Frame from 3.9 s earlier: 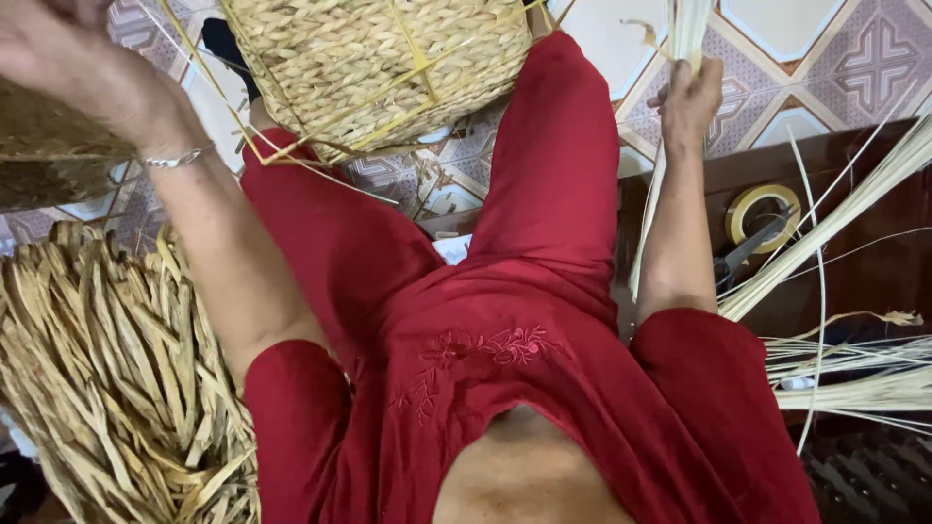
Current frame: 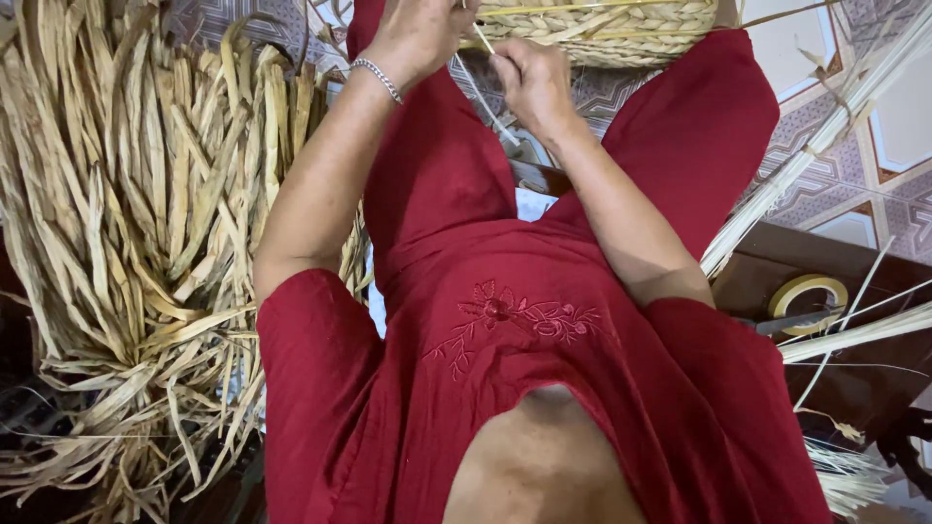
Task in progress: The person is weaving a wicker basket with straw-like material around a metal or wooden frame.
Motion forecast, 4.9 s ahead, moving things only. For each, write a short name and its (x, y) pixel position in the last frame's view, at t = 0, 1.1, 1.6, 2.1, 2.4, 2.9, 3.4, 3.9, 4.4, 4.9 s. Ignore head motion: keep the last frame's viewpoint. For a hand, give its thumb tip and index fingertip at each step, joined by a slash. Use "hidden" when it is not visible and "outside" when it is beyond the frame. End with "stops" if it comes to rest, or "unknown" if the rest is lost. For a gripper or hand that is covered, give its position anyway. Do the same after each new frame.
woven basket with yellow wire frame: hidden (598, 19) (570, 25) (572, 22) (579, 24) (566, 27) (571, 24) (598, 30) (643, 17) (836, 30)
tied bundle of white reeds: (833, 128) (833, 128) (833, 128) (833, 128) (833, 128) (833, 128) (833, 128) (833, 128) (833, 128) (813, 160)
flat tan straw strip: hidden (531, 42) (512, 34) (495, 27) (506, 45) (545, 2) (518, 10) (518, 45) hidden hidden
thin white reed: (478, 90) (468, 26) (493, 90) (485, 95) (490, 89) (485, 92) (489, 93) (496, 95) (510, 104) (560, 100)
right hand: (494, 57)/(493, 51) (548, 52)/(558, 52) unknown

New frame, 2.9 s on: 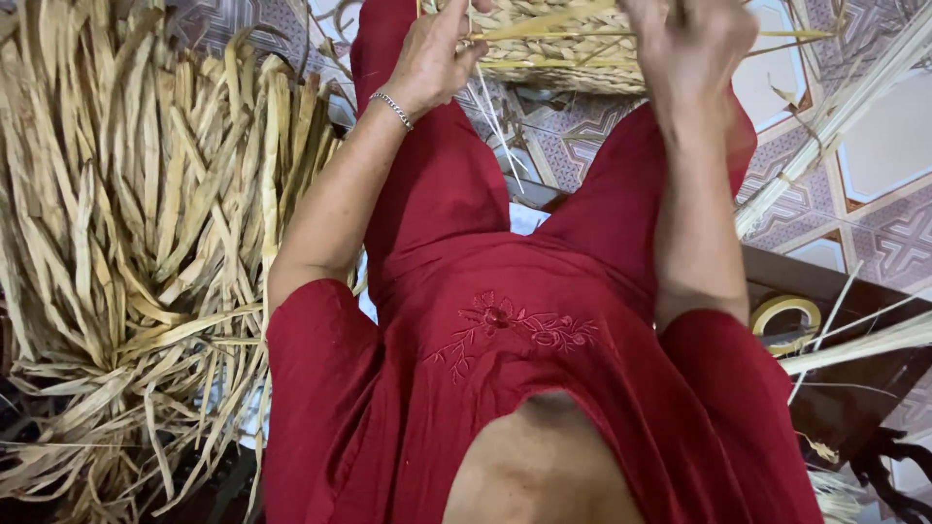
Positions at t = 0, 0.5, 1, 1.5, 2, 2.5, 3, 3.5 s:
woven basket with yellow wire frame: (568, 41) (575, 36) (601, 44) (648, 33) (817, 38) stops
tied bundle of white reeds: (808, 153) (808, 153) (808, 153) (808, 153) (792, 179) (783, 166) (802, 174) (816, 175)
flat tan straw strip: (546, 22) (519, 29) (518, 62) hidden hidden hidden hidden hidden
thin white reed: hidden hidden hidden hidden hidden (817, 71) (787, 94) hidden
left hand: (484, 46)/(482, 2) (483, 47)/(492, 37) (489, 47)/(494, 44) (467, 43)/outside (476, 45)/(476, 12) (800, 62)/(803, 53) outside/(744, 2) outside

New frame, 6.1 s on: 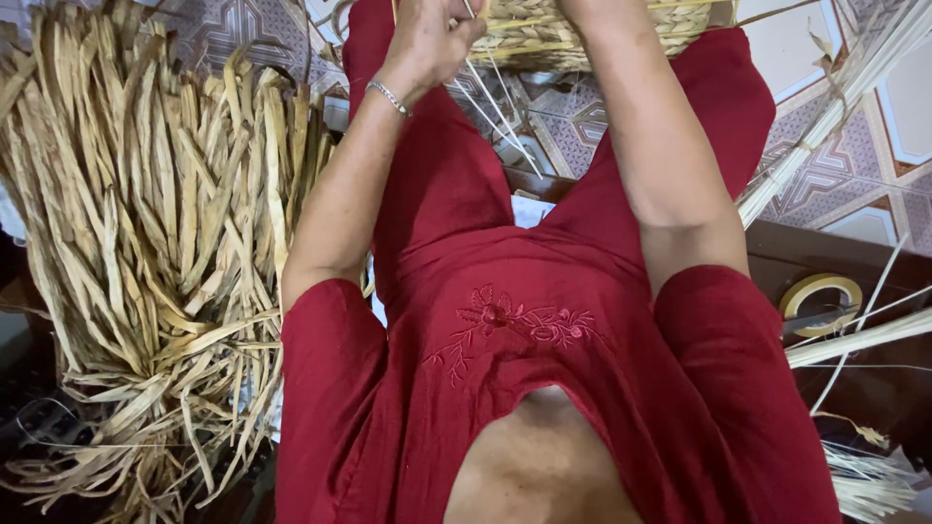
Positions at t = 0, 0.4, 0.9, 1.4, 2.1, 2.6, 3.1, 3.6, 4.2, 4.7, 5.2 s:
flat tan straw strip: hidden (671, 31) (586, 42) (496, 54) (493, 60) (539, 45) (523, 37) (508, 30) (533, 57) (533, 72) (527, 73)
thin white reed: (498, 80) (500, 101) (510, 117) (492, 76) (481, 41) (522, 100) (531, 96) (535, 107) (527, 106) (488, 58) (488, 58)
left hand: (482, 22)/(472, 14) (487, 19)/(489, 12) (480, 27)/(486, 21) (488, 25)/(490, 2) (484, 17)/outside (479, 24)/(496, 1) (490, 27)/outside (489, 34)/(496, 19) (475, 44)/(460, 6) (541, 107)/(546, 108) (530, 103)/(531, 106)

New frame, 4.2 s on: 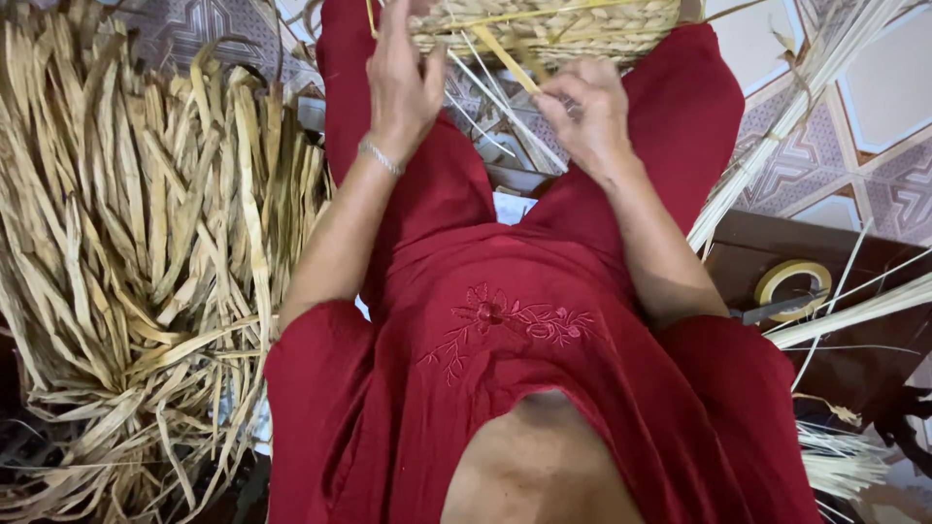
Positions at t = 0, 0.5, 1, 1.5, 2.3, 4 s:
woven basket with yellow wire frame: (542, 29) (536, 33) (536, 33) (536, 33) (536, 33) (526, 18)
flat tan straw strip: (507, 61) (507, 76) (501, 77) (503, 74) (454, 56) (488, 16)
thin white reed: (502, 109) (462, 63) stops
left hand: (449, 50)/(432, 12) (516, 110)/(521, 111) (505, 106)/(506, 109) (506, 100)/(504, 105) (413, 94)/(417, 104) (462, 26)/(475, 13)
right hand: (535, 99)/(540, 88) (532, 111)/(534, 102) (519, 107)/(522, 107) (522, 103)/(519, 103) (563, 49)/(576, 38) unknown

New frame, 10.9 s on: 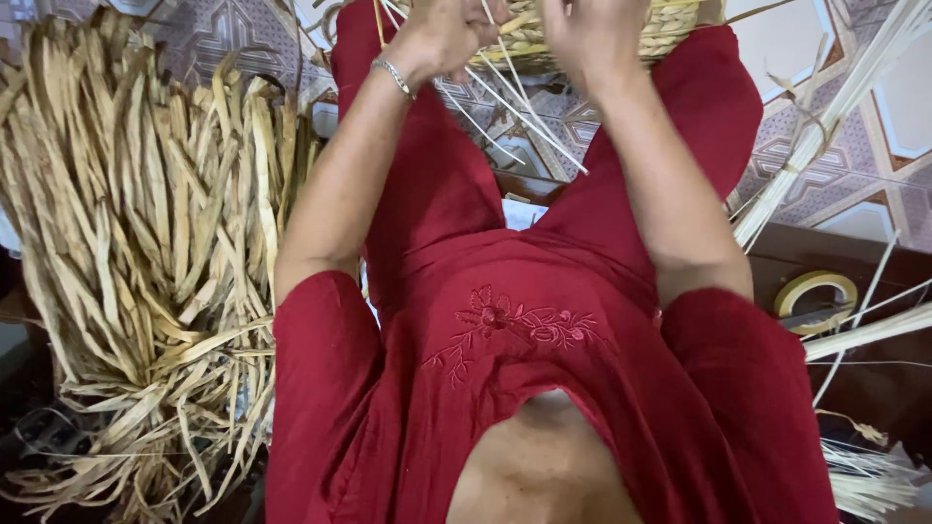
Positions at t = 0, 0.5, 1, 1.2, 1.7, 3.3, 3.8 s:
woven basket with yellow wire frame: (546, 32) (556, 29) (564, 26) (564, 26) (559, 25) stops
flat tan straw strip: (513, 23) (538, 14) (531, 20) (534, 19) (536, 15) (528, 15) hidden
thin white reed: (510, 65) (515, 53) (510, 117) (494, 39) (497, 45) (515, 79) (520, 87)

